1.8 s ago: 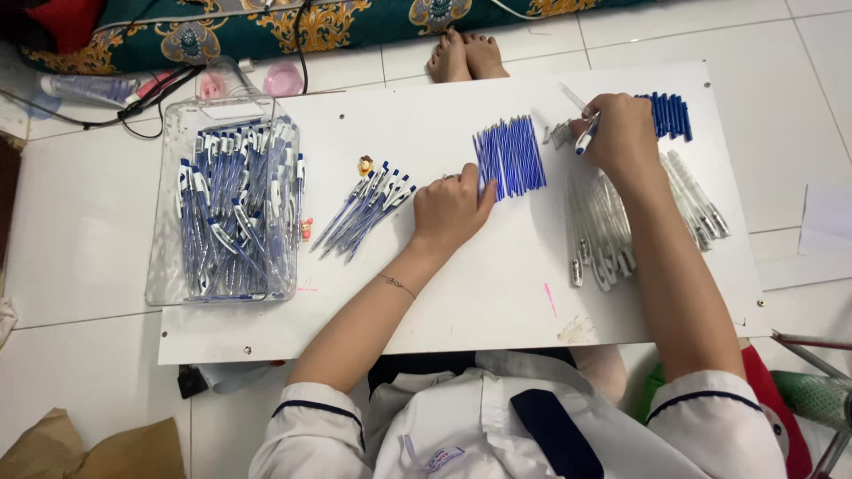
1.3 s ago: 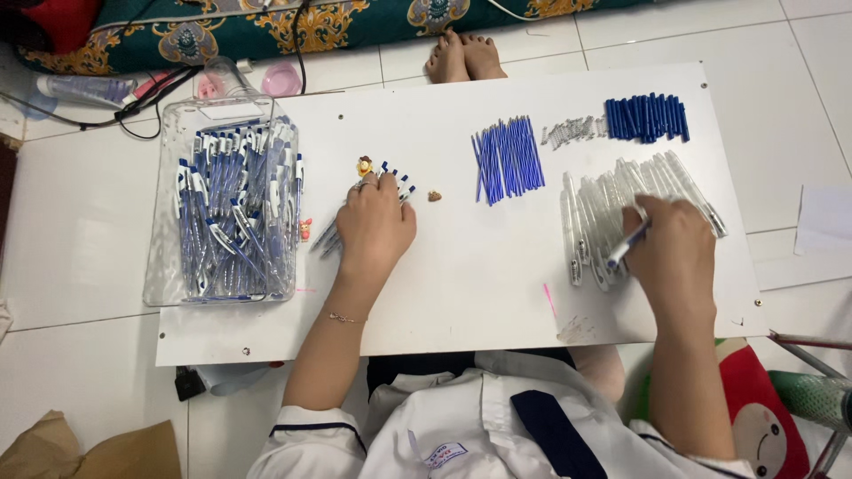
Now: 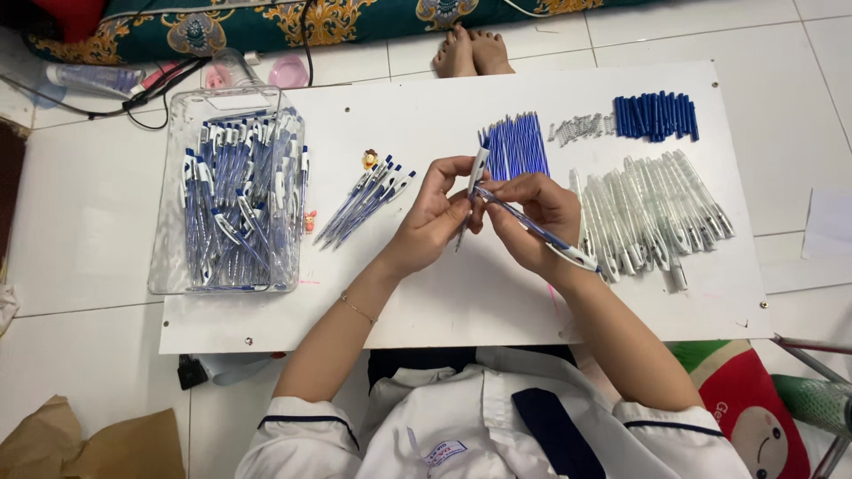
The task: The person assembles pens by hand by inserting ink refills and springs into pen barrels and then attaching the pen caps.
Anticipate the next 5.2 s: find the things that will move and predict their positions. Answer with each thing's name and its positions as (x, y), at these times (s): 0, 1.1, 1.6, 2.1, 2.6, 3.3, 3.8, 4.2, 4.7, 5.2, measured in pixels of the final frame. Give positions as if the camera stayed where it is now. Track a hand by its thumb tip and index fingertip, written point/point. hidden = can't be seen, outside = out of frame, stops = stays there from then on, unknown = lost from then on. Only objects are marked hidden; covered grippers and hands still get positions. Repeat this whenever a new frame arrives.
blue and white pen: (537, 230) (561, 220) (575, 210) (640, 186) (695, 109) (620, 172) (593, 150) (664, 133) (607, 148) (595, 141)
clear pen with white clip: (473, 190) (492, 209) (489, 207) (486, 205) (478, 217) (507, 185) (562, 105) (645, 81) (584, 96) (586, 108)
dark blue pen plunger cap: hidden hidden hidden (581, 160) (667, 101) hidden hidden hidden hidden hidden
blue ink refill: hidden hidden hidden hidden hidden hidden (500, 187) (509, 182) (491, 174) (490, 167)
left hand: (468, 200)/(474, 165) (490, 212)/(503, 195) (484, 207)/(497, 196) (490, 205)/(512, 190) (489, 201)/(509, 187) (465, 183)/(471, 171) (488, 204)/(506, 201) (492, 207)/(505, 200) (498, 203)/(500, 206) (493, 184)/(466, 196)
right hand: (483, 206)/(494, 200) (524, 174)/(514, 160) (521, 176)/(523, 180) (624, 137)/(605, 138) (659, 82)/(668, 90) (570, 168)/(560, 129) (539, 119)/(536, 124) (635, 75)/(623, 75) (547, 127)/(552, 125) (604, 142)/(596, 129)

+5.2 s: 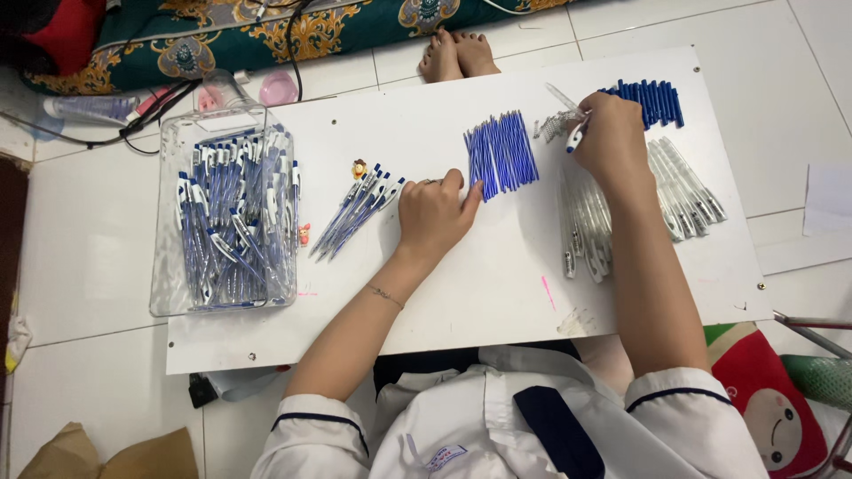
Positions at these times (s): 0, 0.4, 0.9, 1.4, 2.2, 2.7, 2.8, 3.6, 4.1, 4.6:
blue and white pen: (579, 133) (644, 171) (625, 216) (518, 216) (498, 241) (557, 188) (557, 187) (546, 185) (537, 177) (587, 81)
clear pen with white clip: (567, 101) (630, 116) hidden hidden hidden hidden hidden hidden hidden hidden
clear pen with white clip: hidden hidden (379, 209) (432, 195) (444, 193) (462, 205) (463, 202) (464, 200) (459, 204) (462, 230)
dark blue pen plunger cap: hidden hidden hidden hidden hidden (483, 184) (484, 181) (483, 186) (477, 188) (573, 126)
left hand: (479, 183)/(454, 197) (373, 208)/(381, 193) (384, 207)/(387, 196) (426, 185)/(426, 157) (440, 190)/(438, 168) (461, 200)/(477, 175) (461, 199)/(481, 178) (465, 203)/(480, 180) (457, 196)/(473, 185) (459, 188)/(467, 182)
right hand: (588, 133)/(579, 121) (638, 146)/(631, 132) (615, 204)/(630, 184) (461, 197)/(476, 191) (457, 211)/(468, 221) (494, 167)/(491, 163) (496, 165)/(491, 160) (486, 166)/(488, 169) (482, 176)/(478, 176) (568, 99)/(583, 117)

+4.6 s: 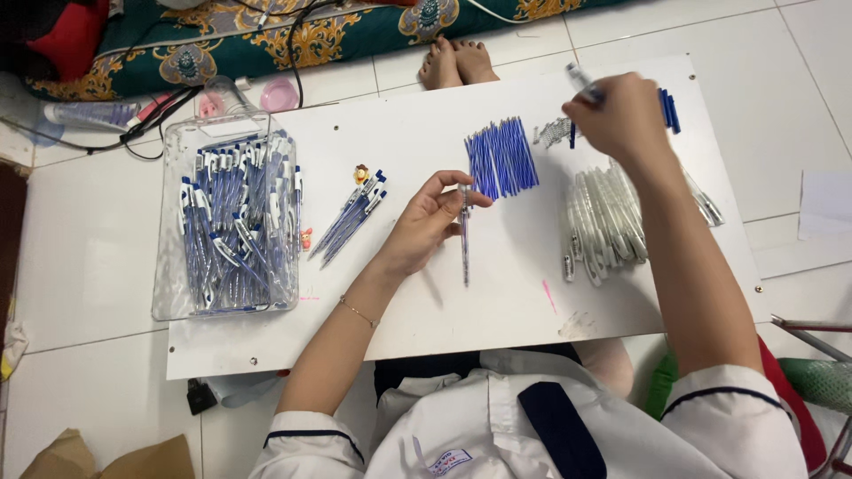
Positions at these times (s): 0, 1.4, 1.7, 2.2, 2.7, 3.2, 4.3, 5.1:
blue and white pen: (586, 88) (509, 194) (605, 129) (535, 168) (556, 105) (604, 162) (548, 172) (515, 218)
clear pen with white clip: (465, 234) (496, 172) (563, 108) (534, 140) (560, 93) (606, 140) hidden hidden
clear pen with white clip: hidden hidden hidden hidden hidden hidden (355, 208) (440, 190)
blue ink refill: hidden hidden (493, 184) (486, 183) (461, 169) stops
left hand: (462, 192)/(469, 187) (465, 193)/(473, 191) (473, 207)/(485, 201) (477, 209)/(486, 202) (457, 181)/(448, 197) (457, 185)/(458, 170) (363, 227)/(358, 203) (452, 203)/(442, 174)
right hand: (567, 105)/(582, 122) (474, 179)/(478, 176) (547, 103)/(534, 112) (497, 167)/(501, 172) (562, 129)/(580, 142) (600, 175)/(622, 188) (512, 161)/(500, 167) (467, 203)/(480, 202)

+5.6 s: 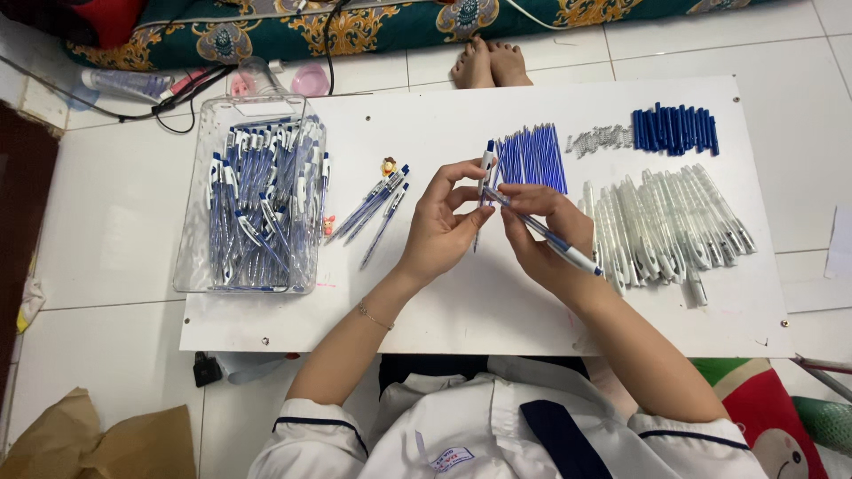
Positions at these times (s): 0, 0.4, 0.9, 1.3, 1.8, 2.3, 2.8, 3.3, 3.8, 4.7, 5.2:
blue and white pen: (543, 233) (558, 232) (604, 218) (573, 243) (626, 232) (604, 188) (683, 137) (669, 89) (657, 87) (620, 140) (652, 139)
clear pen with white clip: (482, 194) (485, 198) (499, 212) (499, 211) (495, 211) (512, 246) (492, 254) (523, 223) (533, 165) (613, 117) (618, 121)
dark blue pen plunger cap: hidden hidden hidden hidden hidden (541, 206) (616, 158) (660, 117) (647, 118) hidden hidden
blue ink refill: hidden hidden hidden hidden hidden hidden hidden hidden hidden (521, 191) (501, 186)
left hand: (491, 207)/(486, 178) (491, 210)/(483, 175) (507, 224)/(500, 184) (505, 224)/(498, 186) (502, 223)/(497, 182) (513, 256)/(527, 212) (510, 225)/(519, 202) (488, 193)/(486, 190) (490, 199)/(502, 190) (504, 207)/(524, 203) (504, 206)/(523, 203)
right hand: (504, 206)/(515, 210) (540, 208)/(530, 215) (615, 207)/(549, 205) (537, 216)/(526, 227) (601, 194)/(558, 195) (543, 182)/(543, 192) (631, 119)/(630, 137) (660, 96)/(677, 121) (647, 100)/(661, 105) (577, 126)/(561, 143) (593, 123)/(574, 142)

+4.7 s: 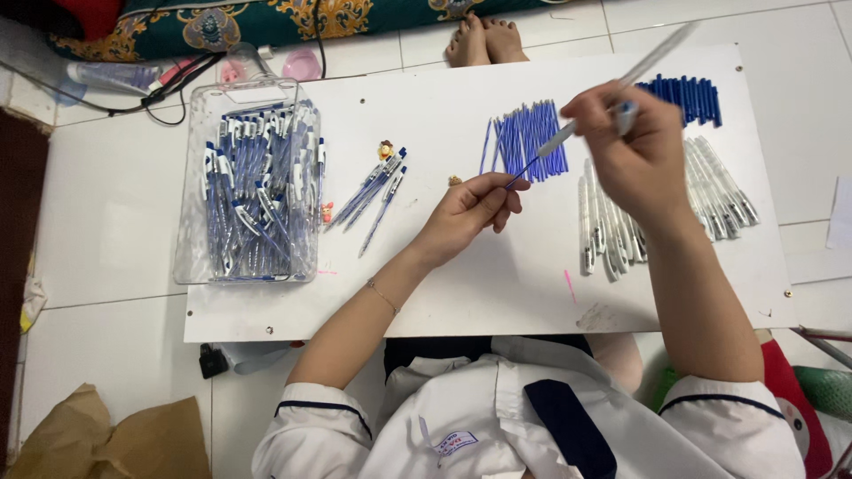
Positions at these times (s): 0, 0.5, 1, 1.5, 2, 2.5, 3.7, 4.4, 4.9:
blue and white pen: (623, 114) (656, 113) (550, 203) (581, 198) (638, 217) (670, 229) (538, 226) (614, 231) (610, 180)
clear pen with white clip: (615, 90) (621, 95) (554, 188) (577, 184) (611, 229) hidden hidden hidden hidden
clear pen with white clip: (382, 212) (382, 212) (382, 212) (382, 212) (382, 212) (389, 201) (463, 188) (473, 191) (508, 214)
blue ink refill: (520, 173) (500, 168) (493, 162) (491, 163) (497, 161) (497, 161) hidden hidden hidden
left hand: (503, 190)/(524, 185) (504, 189)/(523, 186) (483, 182)/(477, 193) (483, 185)/(473, 198) (493, 179)/(479, 179) (396, 207)/(398, 186) (456, 179)/(472, 137) (466, 188)/(489, 148) (502, 208)/(529, 185)
right hand: (577, 101)/(562, 120) (595, 98)/(575, 120) (557, 205)/(547, 191) (564, 201)/(565, 194) (617, 211)/(620, 191) (653, 224)/(661, 204) (487, 203)/(489, 196) (575, 185)/(538, 211) (538, 166)/(542, 171)

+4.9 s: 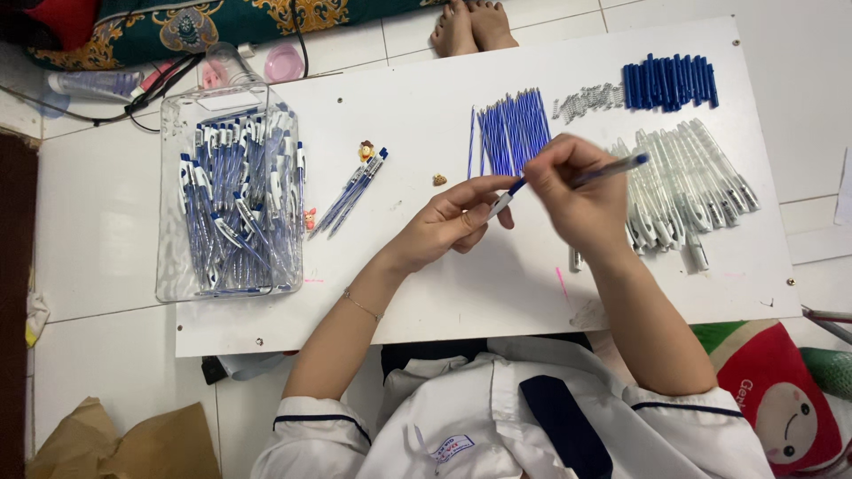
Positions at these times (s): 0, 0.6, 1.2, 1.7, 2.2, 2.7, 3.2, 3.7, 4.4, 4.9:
blue and white pen: (599, 172) (749, 13) (730, 34) (592, 137) (627, 112) (614, 69) (598, 69) (596, 184) (590, 195) (535, 216)
clear pen with white clip: (490, 216) (486, 223) (526, 168) (556, 111) (598, 73) (605, 40) (610, 57) hidden hidden hidden
clear pen with white clip: hidden hidden hidden hidden hidden hidden hidden (355, 200) (425, 151) (455, 174)
dark blue pen plunger cap: (516, 186) (718, 57) hidden hidden hidden hidden hidden hidden hidden hidden
blue ink refill: hidden hidden hidden (505, 177) (513, 163) (486, 159) (483, 153) (477, 149) (477, 149) hidden
left hand: (487, 205)/(514, 180) (491, 189)/(499, 181) (468, 175)/(478, 162) (492, 195)/(511, 195) (499, 200)/(513, 199) (490, 190)/(495, 195) (475, 161)/(460, 173) (399, 171)/(387, 145) (418, 155)/(441, 141) (448, 175)/(482, 156)
right hand: (522, 160)/(527, 165) (717, 29)/(721, 42) (685, 55)/(672, 42) (535, 123)/(528, 124) (582, 97)/(572, 115) (568, 80)/(571, 91) (601, 94)/(628, 106) (611, 207)/(623, 181) (549, 175)/(504, 196) (487, 189)/(493, 195)

